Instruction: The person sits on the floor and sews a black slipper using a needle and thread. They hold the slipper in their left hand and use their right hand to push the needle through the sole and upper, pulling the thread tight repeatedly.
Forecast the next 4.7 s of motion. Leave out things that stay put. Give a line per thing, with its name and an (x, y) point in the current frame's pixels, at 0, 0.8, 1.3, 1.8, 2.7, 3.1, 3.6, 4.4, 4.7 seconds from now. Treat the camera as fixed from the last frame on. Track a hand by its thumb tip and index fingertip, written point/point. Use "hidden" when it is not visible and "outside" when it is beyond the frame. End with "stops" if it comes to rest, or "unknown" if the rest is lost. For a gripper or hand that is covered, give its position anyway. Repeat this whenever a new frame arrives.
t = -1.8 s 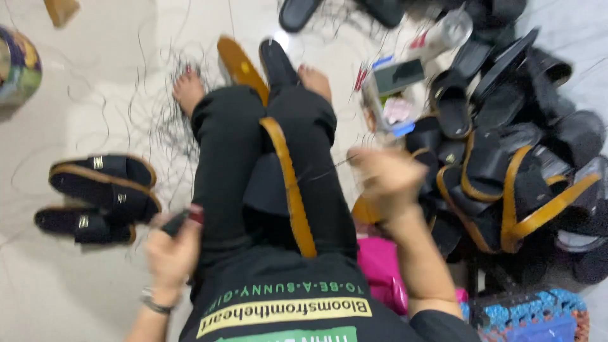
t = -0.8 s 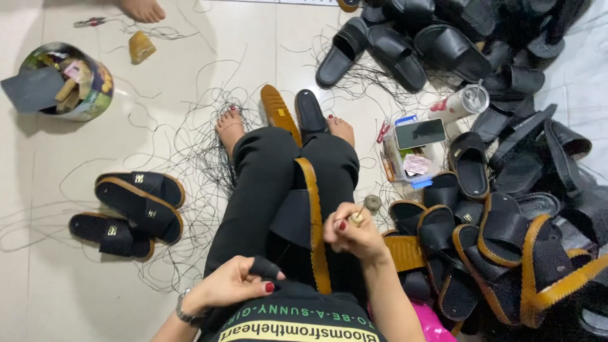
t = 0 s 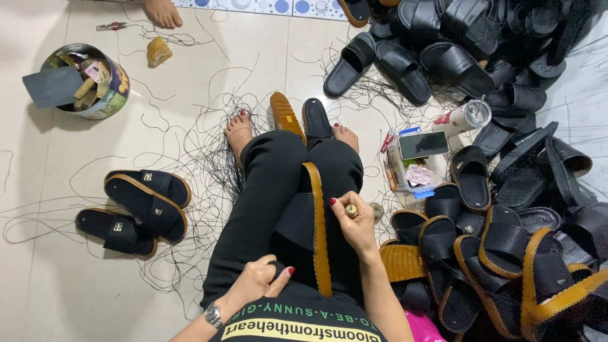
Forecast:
wooden-handled sewing awl: (351, 210) (383, 202) (397, 217) hidden hidden hidden hidden (330, 215) (336, 218)
left hand: (290, 269)/(264, 285) (167, 205)/(150, 211) (233, 227)/(231, 235) (216, 236)/(217, 235) (317, 257)/(311, 195) (313, 254)/(302, 192) (284, 261)/(290, 253) (292, 247)/(283, 245) (298, 247)/(296, 249)
right hand: (332, 201)/(338, 212) (363, 198)/(365, 201) (383, 219)/(408, 197) (368, 234)/(356, 211) (344, 233)/(327, 219) (333, 226)/(322, 213) (315, 241)/(310, 227) (328, 225)/(331, 225) (332, 231)/(332, 233)

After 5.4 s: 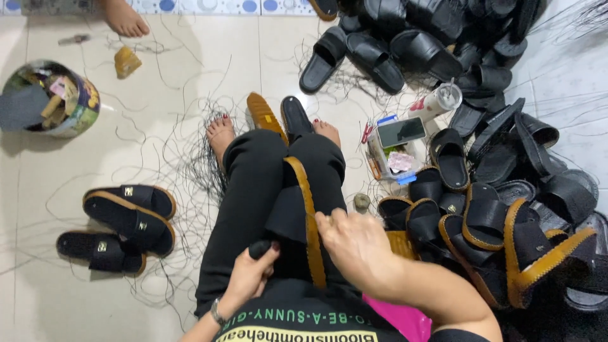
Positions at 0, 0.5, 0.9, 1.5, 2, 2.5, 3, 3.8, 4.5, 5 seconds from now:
wooden-handled sewing awl: (337, 212) (349, 216) (350, 227) (347, 217) (345, 221) (451, 217) (344, 213) (347, 197) (336, 210) (328, 210)
black sewing thread: hidden (321, 211) (324, 213) (324, 213) (324, 205) (335, 211) hidden hidden hidden hidden
left hand: (277, 247)/(264, 263) (232, 250)/(230, 238) (232, 248)/(232, 237) (241, 246)/(239, 237) (239, 244)/(239, 236) (136, 245)/(131, 253) (260, 245)/(244, 257) (253, 280)/(256, 293) (294, 250)/(285, 185) (306, 245)/(295, 187)
right hand: (339, 232)/(319, 210) (352, 221)/(345, 214) (330, 227)/(336, 204) (340, 213)/(351, 214) (348, 222)/(336, 200) (471, 204)/(483, 196) (319, 215)/(316, 196) (324, 200)/(325, 202) (336, 220)/(316, 206) (336, 221)/(312, 206)

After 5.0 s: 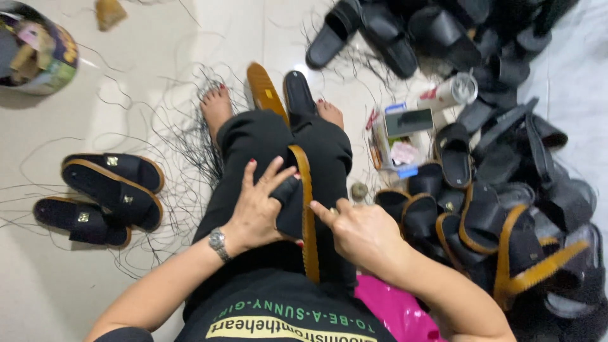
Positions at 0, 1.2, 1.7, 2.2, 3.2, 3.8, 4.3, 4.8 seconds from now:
wooden-handled sewing awl: (332, 211) hidden (325, 213) (349, 219) (359, 242) (347, 228) (359, 216) (348, 219)
black sewing thread: hidden hidden (258, 234) (273, 243) (272, 229) (305, 216) (331, 206) (320, 199)
left hand: (303, 243)/(296, 181) (305, 245)/(298, 175) (241, 247)/(241, 227) (268, 250)/(270, 242) (253, 231)/(253, 221) (238, 228)/(236, 215) stops
right hand: (338, 223)/(314, 205) (323, 214)/(307, 199) (321, 217)/(318, 198) (278, 249)/(275, 246) (365, 250)/(357, 242) (321, 231)/(325, 233) (348, 214)/(352, 210) (338, 221)/(331, 193)

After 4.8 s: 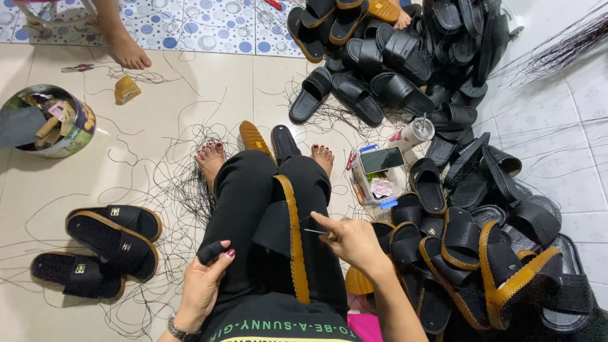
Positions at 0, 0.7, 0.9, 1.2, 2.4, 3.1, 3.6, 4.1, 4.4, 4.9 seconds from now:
black slipper with tan sole: (284, 233) (284, 233) (284, 233) (284, 233) (284, 233) (284, 224) (288, 220) (271, 220) stops
wooden-handled sewing awl: (330, 235) (330, 229) (330, 228) (330, 225) (339, 202) (314, 219) hidden hidden hidden (312, 217)
black sewing thread: (304, 220) (316, 226) (318, 228) (317, 228) (313, 230) hidden hidden hidden (260, 251) (266, 262)
left hand: (231, 256)/(228, 242) (122, 269)/(112, 277) (145, 277)/(130, 274) (246, 259)/(248, 241) (263, 278)/(236, 294) (287, 260)/(279, 198) (296, 258)/(287, 201) (242, 248)/(229, 256) (258, 267)/(263, 258) (266, 269)/(268, 263)
right hand: (322, 238)/(312, 212) (551, 214)/(537, 211) (562, 246)/(574, 233) (312, 230)/(304, 214) (317, 201)/(318, 196) (314, 226)/(294, 220) (300, 228)/(301, 221) (307, 226)/(293, 217) (292, 225)/(277, 212) (264, 258)/(265, 254)

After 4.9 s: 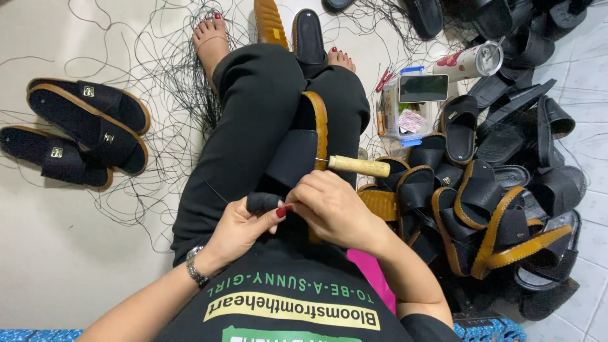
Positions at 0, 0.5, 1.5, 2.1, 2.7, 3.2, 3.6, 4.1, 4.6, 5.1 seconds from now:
wooden-handled sewing awl: (356, 166) (335, 159) hidden (378, 192) (382, 206) (486, 185) (435, 178) (370, 169) (359, 164) (348, 158)
black sewing thread: (286, 205) hidden hidden (341, 175) (336, 183) hidden hidden hidden (343, 154) hidden
left hand: (283, 210)/(286, 203) (294, 192)/(292, 181) (277, 193)/(277, 193) (239, 194)/(235, 183) (229, 191)/(223, 176) (138, 181)/(134, 174) (254, 200)/(249, 202) (260, 197)/(231, 206) (142, 162)/(116, 167) (304, 204)/(298, 136)
right hand: (287, 206)/(289, 201) (335, 162)/(332, 159) (346, 169)/(328, 162) (404, 213)/(378, 188) (352, 213)/(348, 213) (497, 165)/(478, 156) (402, 168)/(399, 160) (344, 167)/(340, 173) (393, 173)/(375, 153) (358, 178)/(340, 153)

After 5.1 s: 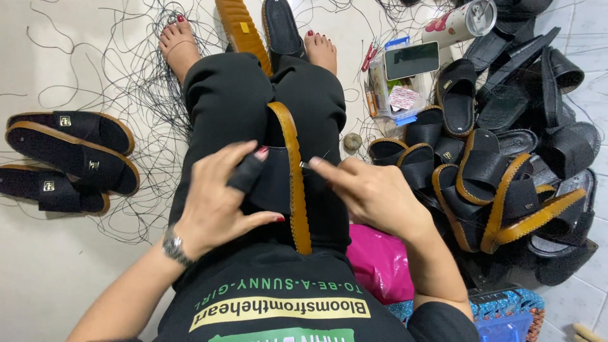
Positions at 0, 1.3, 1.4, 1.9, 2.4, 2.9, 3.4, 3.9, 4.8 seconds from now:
wooden-handled sewing awl: (320, 167) (333, 176) (333, 175) (334, 178) (335, 182) (337, 186) (321, 181) (355, 197) (582, 172)
black sewing thread: hidden hidden hidden hidden hidden (261, 232) (241, 215) (223, 199) (320, 171)
left hand: (282, 219)/(263, 152) (282, 221)/(268, 144) (286, 221)/(255, 185) (299, 214)/(284, 144) (267, 205)/(243, 167) (257, 236)/(257, 237) (273, 209)/(262, 221) (201, 204)/(198, 186) (83, 222)/(71, 218)
right hand: (336, 185)/(313, 162) (327, 187)/(305, 168) (328, 186)/(305, 167) (324, 187)/(302, 173) (311, 185)/(295, 165) (266, 238)/(266, 236) (326, 187)/(309, 171) (320, 206)/(330, 169) (555, 141)/(577, 139)

